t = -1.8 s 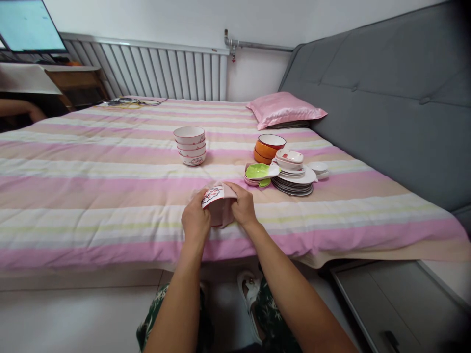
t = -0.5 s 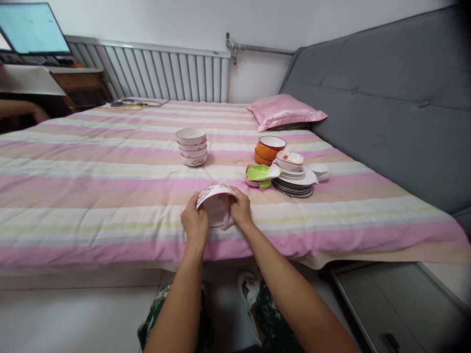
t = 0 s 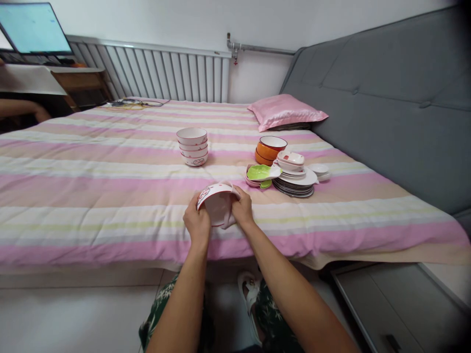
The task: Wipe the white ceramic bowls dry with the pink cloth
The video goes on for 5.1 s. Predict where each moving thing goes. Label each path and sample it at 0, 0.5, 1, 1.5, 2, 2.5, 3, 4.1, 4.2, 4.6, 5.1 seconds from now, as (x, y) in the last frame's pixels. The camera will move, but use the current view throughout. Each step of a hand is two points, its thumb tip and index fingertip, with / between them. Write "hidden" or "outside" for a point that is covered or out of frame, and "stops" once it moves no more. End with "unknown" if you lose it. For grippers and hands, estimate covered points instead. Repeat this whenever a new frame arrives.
right hand: (231, 196)/(225, 185) (233, 195)/(227, 188) (232, 196)/(226, 187) (226, 204)/(214, 188) (226, 203)/(215, 188) (225, 202)/(217, 189) (224, 201)/(217, 191) (225, 201)/(218, 189) (225, 201)/(218, 188) (231, 196)/(225, 186) (233, 197)/(227, 188)

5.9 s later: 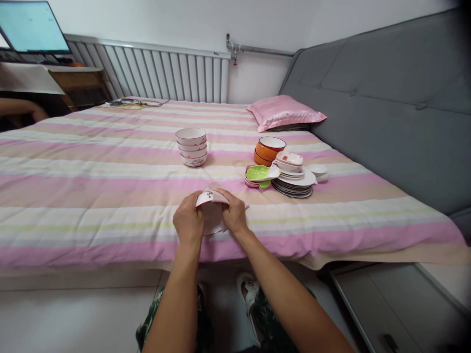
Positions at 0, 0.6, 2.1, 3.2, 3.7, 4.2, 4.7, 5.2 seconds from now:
white ceramic bowl with red pattern: (212, 211) (210, 211) (218, 205) (221, 208) stops
left hand: (196, 206)/(202, 192) (194, 202)/(199, 193) (205, 201)/(203, 193) (205, 203)/(212, 191) (206, 203)/(213, 191) (205, 202)/(210, 190) (201, 205)/(202, 194) (202, 208)/(206, 194)
right hand: (225, 205)/(212, 189) (222, 203)/(214, 190) (233, 198)/(227, 187) (228, 195)/(219, 186) (230, 195)/(221, 185) (232, 198)/(222, 185) (232, 197)/(223, 186) (229, 197)/(218, 189)

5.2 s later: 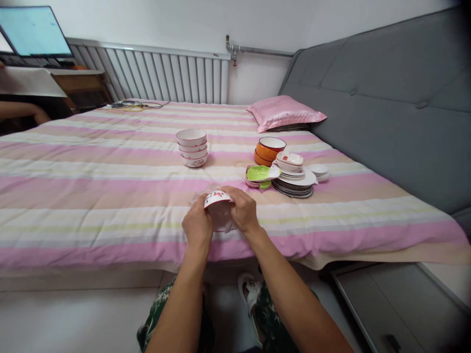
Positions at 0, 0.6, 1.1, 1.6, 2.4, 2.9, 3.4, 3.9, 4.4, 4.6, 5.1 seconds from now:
right hand: (229, 197)/(218, 190) (235, 201)/(223, 187) (234, 202)/(223, 187) (232, 201)/(217, 189) (226, 201)/(218, 188) (227, 200)/(221, 187) (228, 201)/(228, 184) (234, 190)/(226, 188) (225, 194)/(215, 191) (218, 197)/(210, 194) (228, 197)/(220, 182)

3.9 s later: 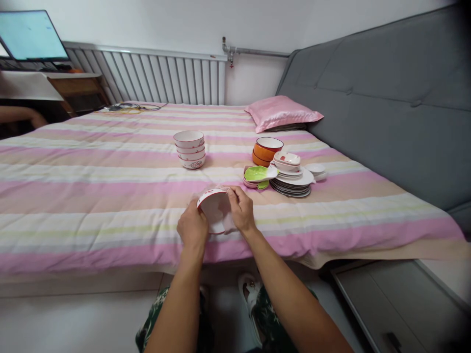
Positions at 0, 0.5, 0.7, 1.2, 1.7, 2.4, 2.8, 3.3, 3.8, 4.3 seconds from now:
right hand: (231, 191)/(224, 189) (222, 195)/(212, 192) (215, 198)/(207, 195) (225, 198)/(217, 183) (228, 196)/(216, 190) (231, 197)/(220, 189) (233, 198)/(221, 187) (233, 198)/(222, 188) (229, 198)/(222, 192) (228, 200)/(224, 196)

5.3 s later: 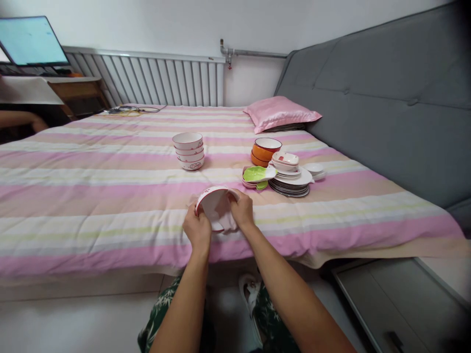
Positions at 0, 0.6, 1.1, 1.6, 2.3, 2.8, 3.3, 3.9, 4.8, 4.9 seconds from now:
left hand: (200, 207)/(202, 201) (203, 207)/(204, 206) (206, 208)/(205, 205) (212, 208)/(209, 200) (202, 209)/(205, 190) (201, 207)/(205, 190) (200, 207)/(203, 191) stops

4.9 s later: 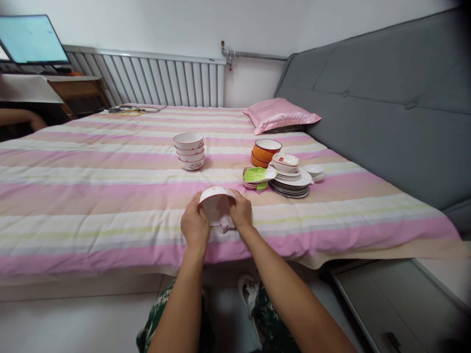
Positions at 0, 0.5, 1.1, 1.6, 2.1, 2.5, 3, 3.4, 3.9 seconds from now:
left hand: (199, 205)/(202, 191) (199, 206)/(200, 192) (198, 204)/(199, 192) (197, 205)/(198, 193) (200, 205)/(196, 193) (196, 208)/(195, 194) (190, 212)/(194, 194) (197, 209)/(200, 194) (198, 210)/(201, 195)
right hand: (231, 197)/(227, 190) (231, 197)/(227, 190) (229, 197)/(226, 191) (228, 196)/(226, 192) (228, 200)/(225, 190) (225, 205)/(218, 192) (224, 205)/(217, 191) (226, 200)/(219, 189) (229, 201)/(222, 189)

